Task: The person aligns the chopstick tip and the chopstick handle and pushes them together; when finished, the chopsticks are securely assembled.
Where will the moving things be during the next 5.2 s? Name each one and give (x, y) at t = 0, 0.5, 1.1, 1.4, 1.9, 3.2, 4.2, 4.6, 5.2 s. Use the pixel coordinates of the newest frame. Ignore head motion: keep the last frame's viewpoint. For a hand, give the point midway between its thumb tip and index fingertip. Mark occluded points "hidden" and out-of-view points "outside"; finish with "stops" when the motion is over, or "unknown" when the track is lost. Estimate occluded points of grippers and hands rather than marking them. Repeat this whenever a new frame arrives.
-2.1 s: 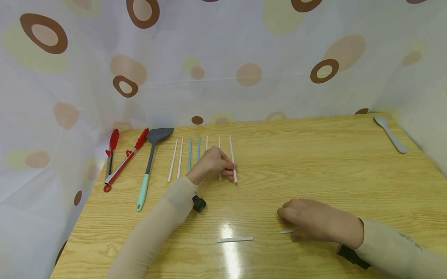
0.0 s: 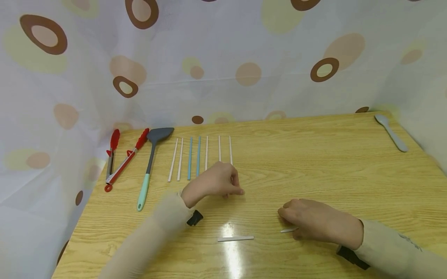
white chopstick handle: (236, 239) (236, 239) (243, 234) (244, 234) (244, 233) (235, 176) (245, 158) stops
white chopstick tip: (289, 230) (289, 230) (289, 230) (289, 230) (287, 230) (281, 181) (268, 155) stops
left hand: (244, 191) (247, 225) (243, 232) (242, 229) (241, 228) (245, 168) (250, 160) stops
right hand: (295, 227) (296, 227) (295, 228) (295, 227) (292, 225) (283, 183) (274, 157) (272, 159) (270, 159)

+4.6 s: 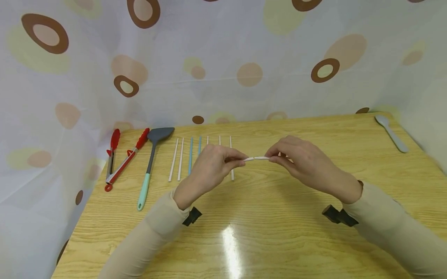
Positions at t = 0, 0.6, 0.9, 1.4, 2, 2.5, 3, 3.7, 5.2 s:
white chopstick handle: (247, 160) (246, 161) (242, 159) (242, 160) (242, 161) (242, 160) (245, 163) (245, 177) (244, 170)
white chopstick tip: (266, 158) (268, 158) (269, 157) (268, 159) (267, 159) (267, 159) (267, 157) (260, 151) (242, 142)
left hand: (251, 161) (251, 162) (253, 160) (254, 161) (256, 161) (255, 160) (250, 165) (256, 170) (248, 164)
right hand: (273, 159) (271, 159) (272, 159) (272, 161) (271, 161) (270, 160) (270, 159) (266, 148) (247, 143)

